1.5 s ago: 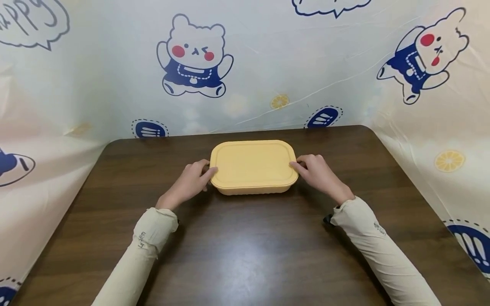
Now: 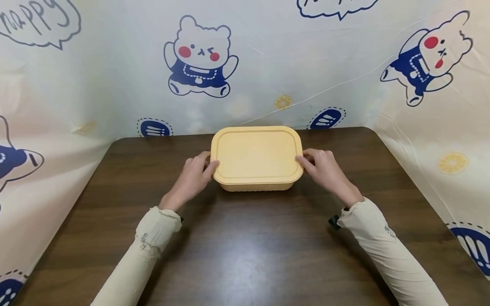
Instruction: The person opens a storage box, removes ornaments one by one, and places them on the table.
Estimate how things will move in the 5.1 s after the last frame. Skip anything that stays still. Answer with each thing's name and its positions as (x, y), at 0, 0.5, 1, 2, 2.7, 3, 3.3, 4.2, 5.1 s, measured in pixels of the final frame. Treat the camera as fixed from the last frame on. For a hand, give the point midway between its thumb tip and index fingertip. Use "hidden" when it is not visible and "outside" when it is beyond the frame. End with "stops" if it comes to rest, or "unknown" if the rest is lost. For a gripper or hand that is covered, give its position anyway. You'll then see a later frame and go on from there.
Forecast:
yellow plastic lid: (256, 154) (259, 171) (258, 188) (259, 225) stops
left hand: (210, 159) (210, 177) (207, 190) (209, 228) (208, 224) (206, 226) (207, 222) (209, 162) (213, 173)
right hand: (289, 157) (294, 174) (297, 195) (299, 229) (295, 223) (294, 220) (295, 215) (275, 163) (271, 168)

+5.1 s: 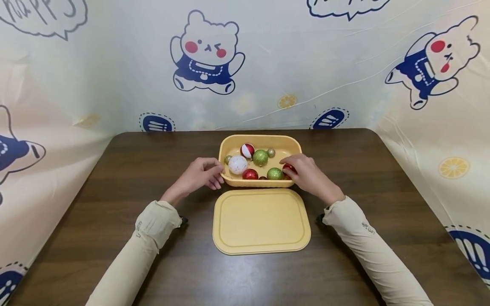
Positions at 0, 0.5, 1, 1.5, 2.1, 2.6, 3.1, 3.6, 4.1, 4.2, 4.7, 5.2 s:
shiny red ball ornament: (289, 169) (289, 165) (297, 157) (311, 151) (317, 157) (319, 161) (320, 164) (324, 164) stops
right hand: (275, 167) (277, 158) (287, 150) (302, 144) (307, 151) (310, 153) (309, 155) (305, 148) (288, 147) (284, 146) (264, 162) (261, 170)

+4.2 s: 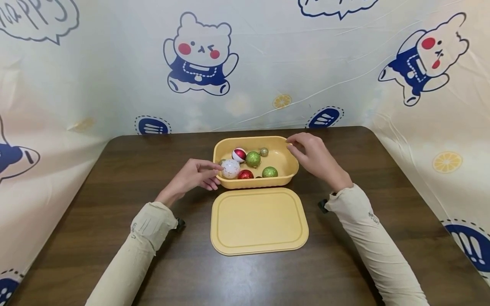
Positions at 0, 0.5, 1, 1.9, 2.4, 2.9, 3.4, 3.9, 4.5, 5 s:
green glitter ball ornament: (269, 173) (269, 173) (268, 173) (269, 172) (276, 166) (292, 155) (322, 146) (340, 158) (337, 163) (336, 163)
right hand: (279, 145) (260, 162) (257, 170) (259, 169) (266, 161) (283, 149) (314, 141) (330, 151) (327, 154) (326, 147)

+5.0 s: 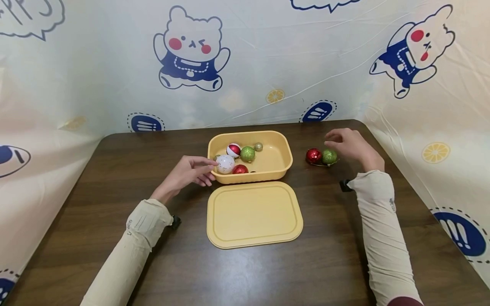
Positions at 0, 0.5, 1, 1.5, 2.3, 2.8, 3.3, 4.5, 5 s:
shiny red ball ornament: (240, 170) (240, 170) (240, 170) (240, 170) (238, 168) (247, 158) (254, 153) (309, 135) (321, 135)
right hand: (318, 141) (299, 140) (263, 139) (231, 164) (229, 166) (238, 155) (247, 149) (305, 131) (316, 132)

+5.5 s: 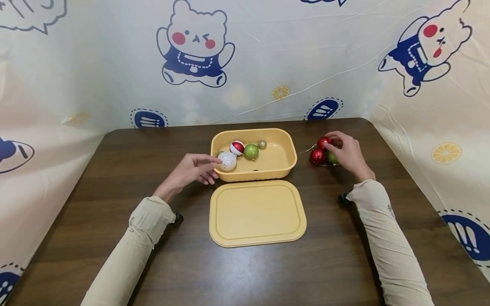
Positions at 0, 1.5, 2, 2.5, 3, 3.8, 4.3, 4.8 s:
right hand: (318, 141) (314, 135) (292, 129) (261, 130) (240, 141) (237, 153) (238, 154) (240, 150)

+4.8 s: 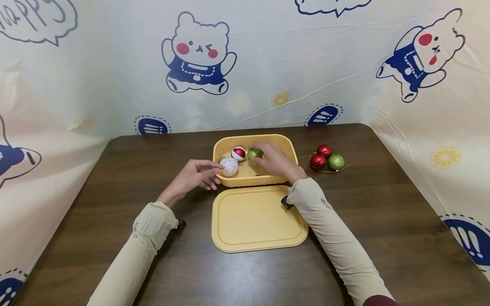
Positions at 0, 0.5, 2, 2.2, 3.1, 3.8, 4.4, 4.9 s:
green glitter ball ornament: (254, 155) (258, 149) (281, 150) (287, 149) (334, 138) (343, 147) (337, 152) (336, 153)
right hand: (242, 155) (245, 149) (269, 149) (276, 148) (323, 136) (334, 144) stops

